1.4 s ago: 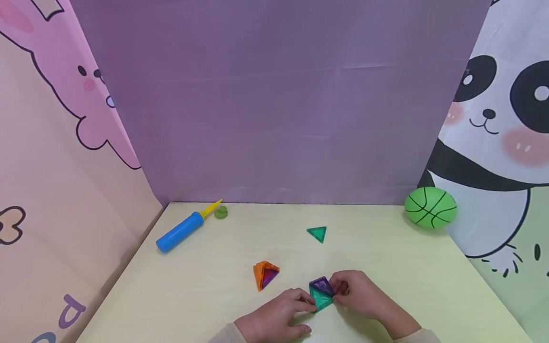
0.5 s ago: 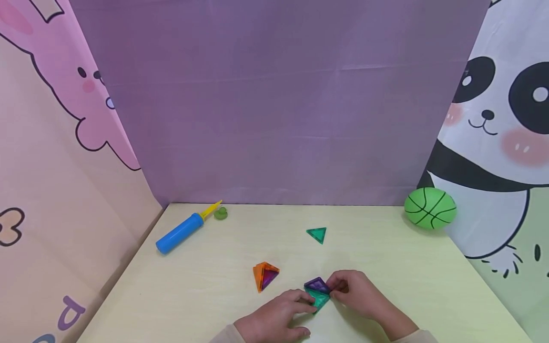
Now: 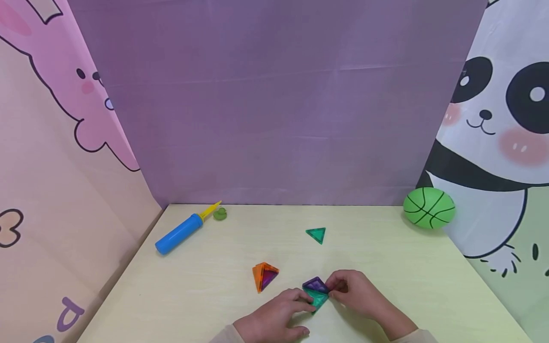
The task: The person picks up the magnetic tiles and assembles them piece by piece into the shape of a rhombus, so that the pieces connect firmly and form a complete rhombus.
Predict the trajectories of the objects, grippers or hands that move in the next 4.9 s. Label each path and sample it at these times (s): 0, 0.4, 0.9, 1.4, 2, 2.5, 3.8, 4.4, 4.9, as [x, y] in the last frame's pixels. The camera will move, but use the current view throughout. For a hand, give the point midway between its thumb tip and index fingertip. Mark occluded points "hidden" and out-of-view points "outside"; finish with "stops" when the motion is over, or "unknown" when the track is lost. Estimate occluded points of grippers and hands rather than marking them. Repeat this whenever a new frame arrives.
green triangular magnetic tile: [317, 234] [317, 234] [317, 234] [317, 234] [317, 234] [318, 233] [323, 234] [328, 234] [330, 238]
right hand: [336, 287] [337, 285] [342, 267] [339, 248] [332, 233] [328, 230] [330, 234] [335, 234] [339, 231]

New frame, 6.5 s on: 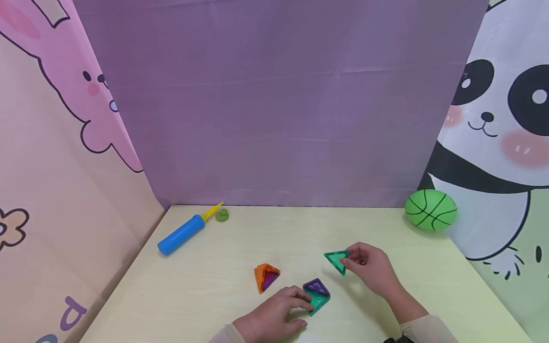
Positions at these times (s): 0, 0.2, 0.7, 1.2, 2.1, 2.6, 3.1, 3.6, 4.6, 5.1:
green triangular magnetic tile: [338, 260] [339, 261] [338, 269] [334, 281] [324, 299] [323, 301] stops
left hand: [321, 311] [321, 311] [321, 311] [321, 310] [320, 309] [320, 310] [320, 310] [321, 311] [322, 312] [312, 291]
right hand: [351, 254] [353, 255] [353, 261] [347, 272] [339, 285] [338, 290] stops

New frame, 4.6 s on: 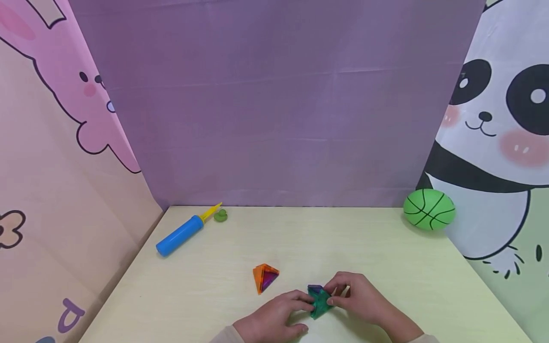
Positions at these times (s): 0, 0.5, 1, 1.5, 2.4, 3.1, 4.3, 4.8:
orange and purple magnetic tile pyramid: [265, 277] [265, 277] [265, 277] [266, 277] [267, 280] [277, 291] [289, 298] [293, 300]
left hand: [323, 314] [312, 292] [278, 258] [274, 261] [279, 273] [285, 282] [296, 289] [298, 291]

